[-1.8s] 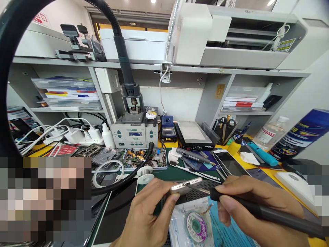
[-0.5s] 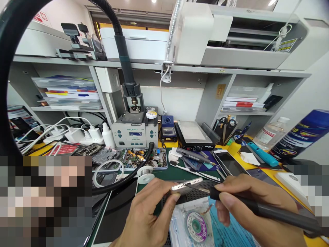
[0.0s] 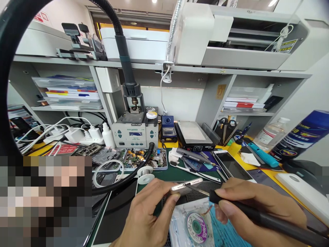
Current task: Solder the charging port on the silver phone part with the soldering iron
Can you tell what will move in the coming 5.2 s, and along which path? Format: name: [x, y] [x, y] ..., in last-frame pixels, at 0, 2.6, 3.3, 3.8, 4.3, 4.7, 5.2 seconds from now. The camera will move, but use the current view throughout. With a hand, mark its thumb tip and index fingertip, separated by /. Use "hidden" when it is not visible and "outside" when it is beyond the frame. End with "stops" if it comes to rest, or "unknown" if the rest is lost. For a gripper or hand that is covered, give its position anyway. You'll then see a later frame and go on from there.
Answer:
silver phone: [187, 189] [186, 188] [186, 189] [186, 196] [184, 187] [186, 189] [190, 193]
black soldering iron: [252, 213] hidden hidden [261, 188] [229, 177] [233, 180] [238, 185]
green desoldering wick spool: [196, 227] [196, 227] [196, 227] [196, 227] [196, 227] [200, 230] [160, 238]
left hand: [173, 195]/[184, 190] [173, 196]/[185, 189] [174, 196]/[185, 188] [174, 201]/[185, 193] [174, 187]/[176, 191] outside/[209, 227] [185, 242]/[182, 235]

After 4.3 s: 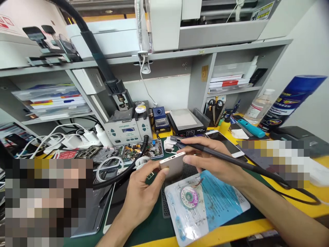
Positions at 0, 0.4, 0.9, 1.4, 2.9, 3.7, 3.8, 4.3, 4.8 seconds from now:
black soldering iron: [208, 150] [213, 153] [218, 156] [213, 154] stops
green desoldering wick spool: [189, 197] [192, 198] [158, 209] [137, 159] [143, 175] [138, 174] [137, 174] [134, 174] [142, 163]
left hand: [165, 168]/[168, 171] [193, 211]/[195, 193] [174, 206]/[174, 203] [152, 155]/[156, 156] [151, 165]/[158, 163] [155, 166]/[163, 164] [153, 169]/[163, 166] [153, 155]/[152, 165] [167, 155]/[156, 165]
right hand: [183, 158]/[179, 141] [182, 157]/[178, 144] stops

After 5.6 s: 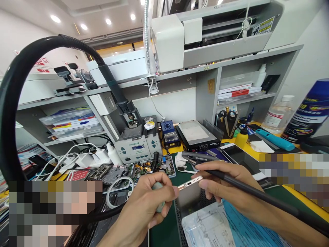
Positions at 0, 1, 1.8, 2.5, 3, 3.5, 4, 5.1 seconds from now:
black soldering iron: [236, 183] [260, 168] [240, 176] stops
green desoldering wick spool: [159, 196] [163, 198] [164, 198] [164, 198] [163, 198] [164, 203] stops
right hand: [199, 180]/[193, 168] [228, 161]/[220, 163] [212, 171]/[219, 182] [213, 170]/[223, 184] [212, 171]/[223, 185] [211, 170]/[222, 182] stops

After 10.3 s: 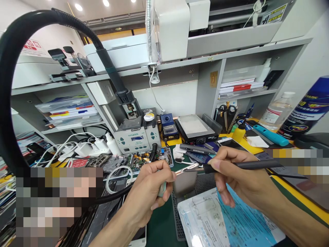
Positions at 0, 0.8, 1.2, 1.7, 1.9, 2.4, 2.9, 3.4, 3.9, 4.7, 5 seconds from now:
black soldering iron: [236, 166] [237, 166] [236, 165] [236, 166] [237, 166] [237, 166] [238, 166] [242, 162] [245, 145] [174, 113] [171, 115]
right hand: [210, 159]/[220, 172] [210, 159]/[219, 171] [210, 159]/[220, 171] [209, 159]/[220, 172] [209, 160]/[220, 171] [210, 159]/[220, 171] [211, 159]/[220, 171] [216, 154]/[221, 164] [215, 138]/[210, 140] [166, 117]/[167, 114] [164, 118]/[165, 115]

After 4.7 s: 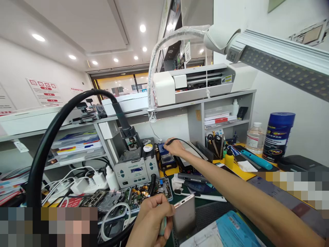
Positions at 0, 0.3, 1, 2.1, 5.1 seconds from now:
green desoldering wick spool: [163, 225] [163, 225] [163, 226] [163, 233] hidden
left hand: [174, 208]/[167, 214] [174, 209]/[167, 214] [177, 208]/[168, 218] [181, 237]/[170, 219] unknown
right hand: [163, 146]/[164, 144] [161, 148]/[162, 145] [186, 187]/[179, 182] [190, 210]/[185, 211] [189, 218]/[187, 216]

